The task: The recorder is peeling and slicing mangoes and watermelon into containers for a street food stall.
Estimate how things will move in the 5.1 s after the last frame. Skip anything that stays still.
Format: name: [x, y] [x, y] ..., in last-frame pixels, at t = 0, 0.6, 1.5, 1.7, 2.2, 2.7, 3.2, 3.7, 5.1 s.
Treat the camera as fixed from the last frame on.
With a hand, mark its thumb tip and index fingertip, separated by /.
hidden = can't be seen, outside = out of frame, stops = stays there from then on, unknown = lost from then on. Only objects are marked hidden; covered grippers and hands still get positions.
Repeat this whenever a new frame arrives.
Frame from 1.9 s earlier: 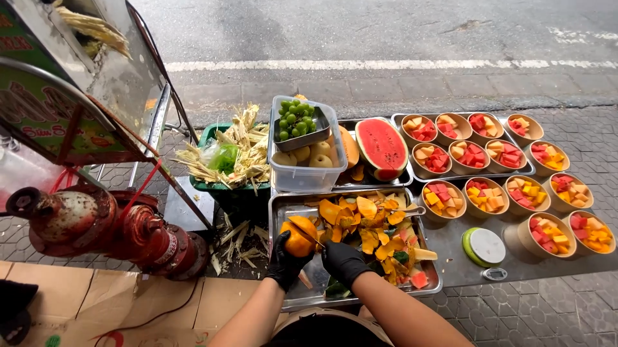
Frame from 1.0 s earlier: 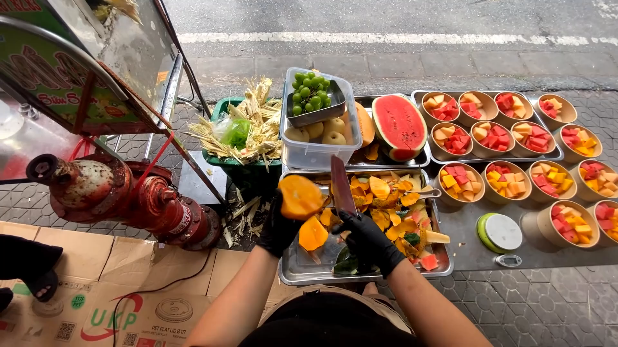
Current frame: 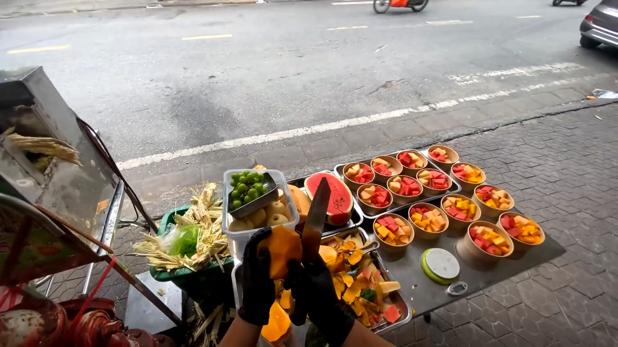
kitchen knife with black handle: [316, 217] [309, 224] [296, 296] [297, 293] [266, 293] [273, 291] [270, 299] [297, 314] [271, 290]
peeled mango: [281, 250] [275, 276] [277, 279] [280, 280] [276, 286] [270, 284] [263, 292] [284, 311] [279, 277]
left hand: [264, 250]/[263, 233] [254, 277]/[270, 267] [243, 290]/[261, 275] [249, 283]/[266, 268] [254, 282]/[270, 267] [245, 282]/[264, 267] [250, 293]/[268, 280] [259, 304]/[277, 292] [265, 279]/[273, 270]
right hand: [292, 264]/[294, 255] [319, 262]/[312, 255] [330, 314]/[317, 294] [326, 308]/[321, 296] [303, 308]/[303, 299] [302, 313]/[300, 299] [301, 316]/[300, 305] [308, 327]/[311, 324] [305, 311]/[305, 266]

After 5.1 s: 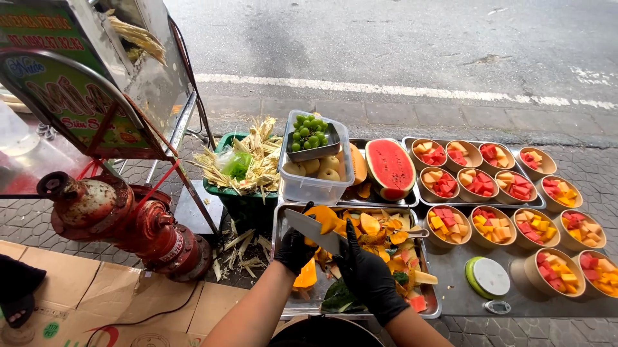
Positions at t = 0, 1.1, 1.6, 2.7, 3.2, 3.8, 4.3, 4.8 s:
kitchen knife with black handle: [314, 231] [335, 191] [300, 235] [295, 224] [304, 233] [307, 226] [307, 222] [332, 236]
peeled mango: [320, 222] [329, 197] [321, 209] [324, 225] [320, 245] [320, 248] [316, 246] [289, 240]
left hand: [307, 218]/[316, 213] [340, 220]/[314, 170] [312, 197]/[316, 180] [317, 205]/[324, 200] [312, 221]/[320, 215] [311, 227]/[321, 225] [309, 228]/[318, 230] [295, 228]/[306, 227]
right hand: [339, 262]/[353, 222] [348, 243]/[362, 206] [339, 255]/[345, 211] [332, 254]/[337, 231] [336, 258]/[335, 227] [339, 258]/[336, 234] [336, 252]/[330, 232] [350, 263]/[339, 244]

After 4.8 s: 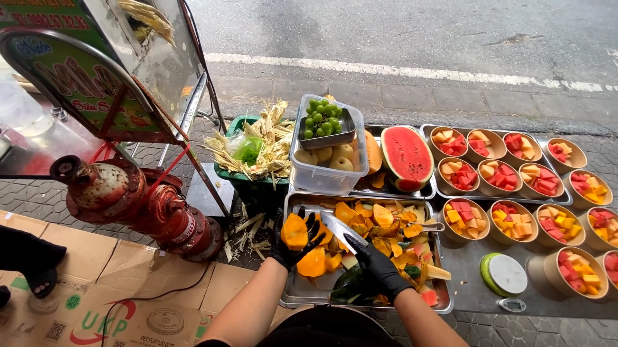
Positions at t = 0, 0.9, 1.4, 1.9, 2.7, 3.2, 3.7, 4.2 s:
kitchen knife with black handle: [340, 229] [318, 244] [314, 239] [311, 227] [305, 214] [317, 213] [345, 238] [437, 294]
peeled mango: [295, 231] [321, 215] [325, 221] [331, 222] [325, 227] [317, 236] [293, 236] hidden
left hand: [301, 220]/[313, 219] [311, 205]/[319, 196] [316, 206]/[323, 199] [321, 212]/[328, 202] [313, 210]/[319, 201] [313, 217]/[323, 217] [289, 219]/[296, 226] [351, 205]/[342, 198]
right hand: [357, 257]/[347, 237] [343, 273]/[343, 237] [337, 265]/[353, 222] [336, 258]/[349, 217] [334, 246]/[342, 207] [342, 246]/[340, 221] [356, 271]/[353, 247] [419, 331]/[450, 314]

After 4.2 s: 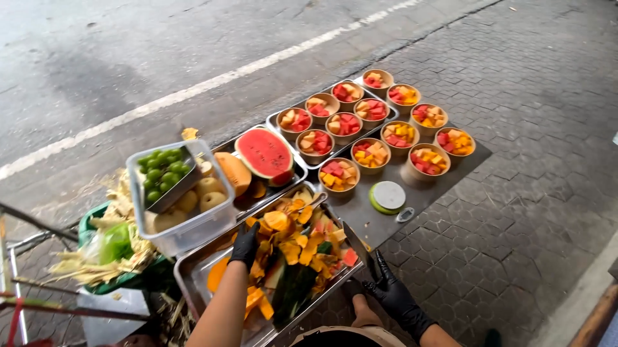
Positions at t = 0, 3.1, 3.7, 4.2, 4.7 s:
kitchen knife with black handle: [357, 246] [348, 214] stops
paper bowl of cut fruit: [372, 111] [388, 192] [393, 186] [394, 190] [395, 182]
left hand: [257, 223]/[248, 221] outside outside outside [261, 321]/[251, 290]
right hand: [365, 283]/[377, 250] [405, 190]/[400, 193] [388, 208]/[365, 185] [389, 199]/[365, 177] [363, 244]/[354, 225]

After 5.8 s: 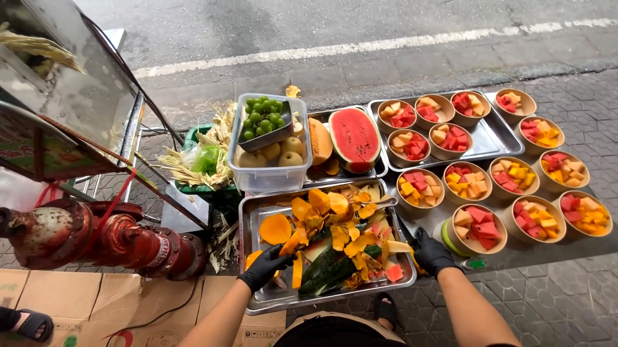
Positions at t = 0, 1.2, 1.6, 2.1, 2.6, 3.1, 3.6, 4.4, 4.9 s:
kitchen knife with black handle: [406, 231] [509, 218] [487, 230] [476, 247] [490, 243] [491, 256] [497, 251] [510, 250] [455, 257]
peeled mango: [291, 245] [469, 235] [466, 237] [467, 245] [458, 256] [465, 250] [456, 251] [478, 246] [478, 246]
left hand: [288, 258]/[293, 248] [468, 234]/[465, 225] [463, 242]/[458, 231] [464, 245]/[461, 242] [453, 249]/[449, 252] [460, 250]/[457, 241] [449, 249]/[449, 244] [417, 223]/[424, 222] [258, 276]/[246, 255]
right hand: [413, 246]/[420, 227] [510, 254]/[493, 247] [508, 259]/[484, 257] [490, 268]/[487, 281] [498, 263]/[497, 279] [499, 272]/[496, 285] [503, 266]/[503, 282] [520, 275]/[517, 285] unknown

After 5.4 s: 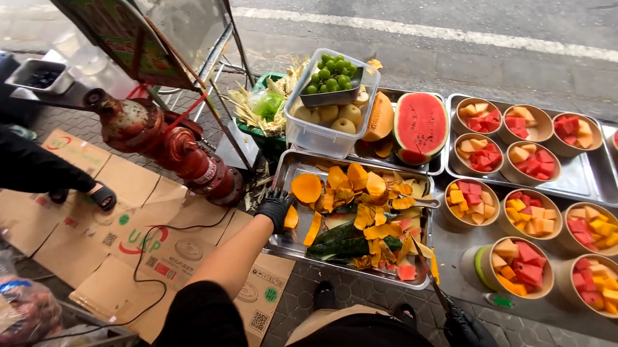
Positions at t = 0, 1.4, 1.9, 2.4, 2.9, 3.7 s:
kitchen knife with black handle: [430, 273] [491, 291] [498, 298] [509, 295] [504, 298] [508, 289]
long mango slice: [313, 228] [507, 274] [525, 283] [525, 286] [520, 282] [510, 280]
left hand: [286, 228]/[296, 199] [474, 286]/[479, 272] [494, 291]/[491, 282] [497, 291]/[492, 287] [492, 287]/[490, 283] [478, 282]/[479, 275]
right hand: [458, 321]/[451, 311] [522, 343]/[500, 330] [523, 330]/[514, 340] [537, 320]/[538, 342] [532, 326]/[530, 346] [539, 320]/[526, 335]

